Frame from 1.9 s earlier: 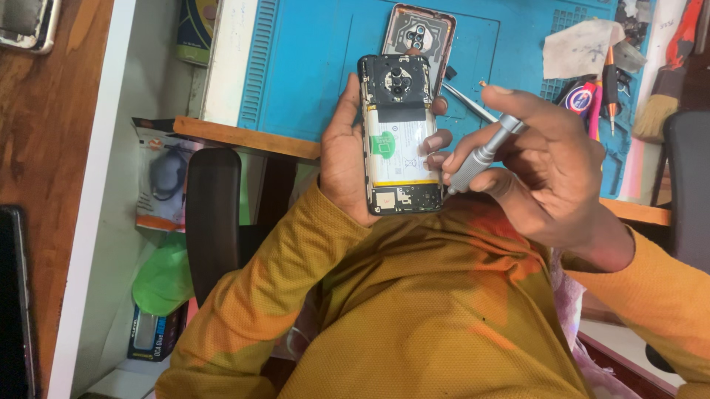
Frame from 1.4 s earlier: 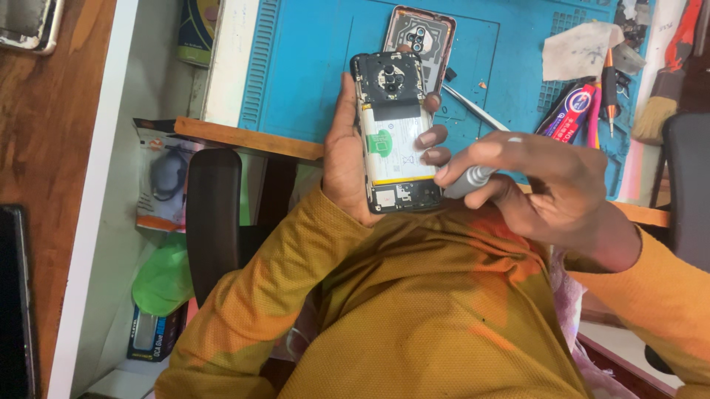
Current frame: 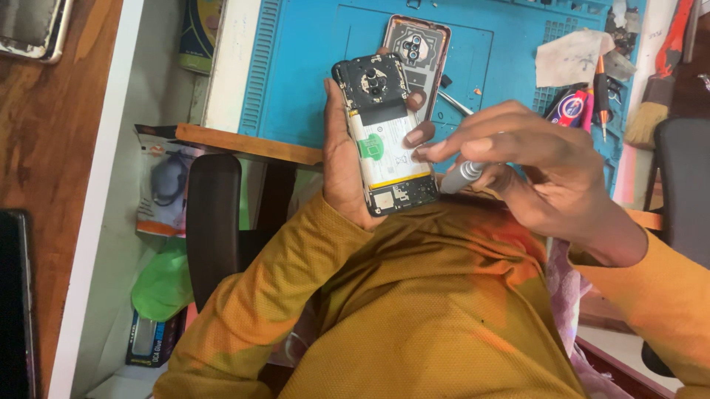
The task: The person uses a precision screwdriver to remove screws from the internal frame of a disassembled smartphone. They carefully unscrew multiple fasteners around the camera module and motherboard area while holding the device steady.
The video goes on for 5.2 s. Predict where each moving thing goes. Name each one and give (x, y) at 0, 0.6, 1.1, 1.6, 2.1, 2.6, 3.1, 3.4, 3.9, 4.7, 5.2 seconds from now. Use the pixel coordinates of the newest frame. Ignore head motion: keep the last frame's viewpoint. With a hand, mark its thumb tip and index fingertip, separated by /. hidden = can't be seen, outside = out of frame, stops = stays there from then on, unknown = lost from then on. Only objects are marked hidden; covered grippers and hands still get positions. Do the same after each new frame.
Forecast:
opened smartphone with exposed battery: (384, 135) (376, 133) (371, 134) (366, 137) (379, 148) (378, 143) (375, 143) stops
silver precision screwdriver: (464, 174) (462, 174) (459, 184) (452, 193) (465, 171) (497, 133) (487, 139) (483, 138) (455, 166) (466, 154) (446, 170)
left hand: (327, 76)/(398, 72) (316, 83)/(370, 52) (309, 82)/(362, 53) (303, 87)/(355, 53) (321, 89)/(380, 56) (323, 83)/(383, 51) (319, 84)/(377, 50) (317, 84)/(377, 51) (314, 88)/(368, 51) stops
right hand: (470, 181)/(471, 145) (469, 161)/(467, 142) (446, 199)/(464, 160) (436, 206)/(456, 181) (446, 213)/(470, 131) (492, 142)/(534, 55) (482, 149)/(524, 64) (479, 150)/(518, 65) (469, 157)/(463, 130) (461, 164)/(466, 128) (438, 187)/(471, 106)

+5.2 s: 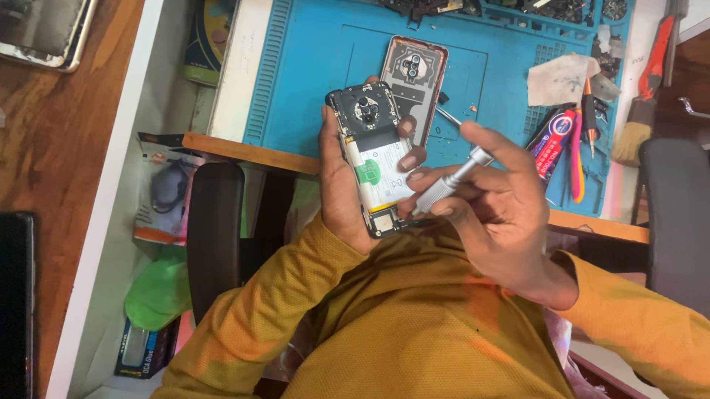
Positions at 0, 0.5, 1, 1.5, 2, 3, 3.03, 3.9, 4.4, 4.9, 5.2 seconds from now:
opened smartphone with exposed battery: (375, 160) (377, 161) (382, 160) (386, 164) (386, 165) (401, 176) (402, 177) (409, 178) (404, 176) (408, 183) (409, 181)
silver precision screwdriver: (448, 184) (426, 222) (427, 227) (452, 161) (430, 203) (436, 232) (458, 212) (511, 125) (466, 145) (457, 155) (471, 137)
left hand: (324, 107)/(377, 76) (329, 106)/(380, 76) (330, 108)/(387, 78) (334, 107)/(401, 98) (334, 108)/(402, 101) (341, 114)/(409, 89) (354, 116)/(418, 97) (427, 157)/(450, 134) (434, 171)/(429, 139) (435, 177)/(437, 149) (438, 176)/(439, 144)
right hand: (440, 200)/(472, 125) (447, 213)/(438, 203) (423, 227)/(438, 215) (448, 179)/(483, 96) (430, 217)/(454, 164) (451, 224)/(443, 221) (463, 211)/(466, 201) (491, 140)/(571, 78) (472, 143)/(485, 118) (476, 148)/(460, 137) (473, 135)/(483, 106)

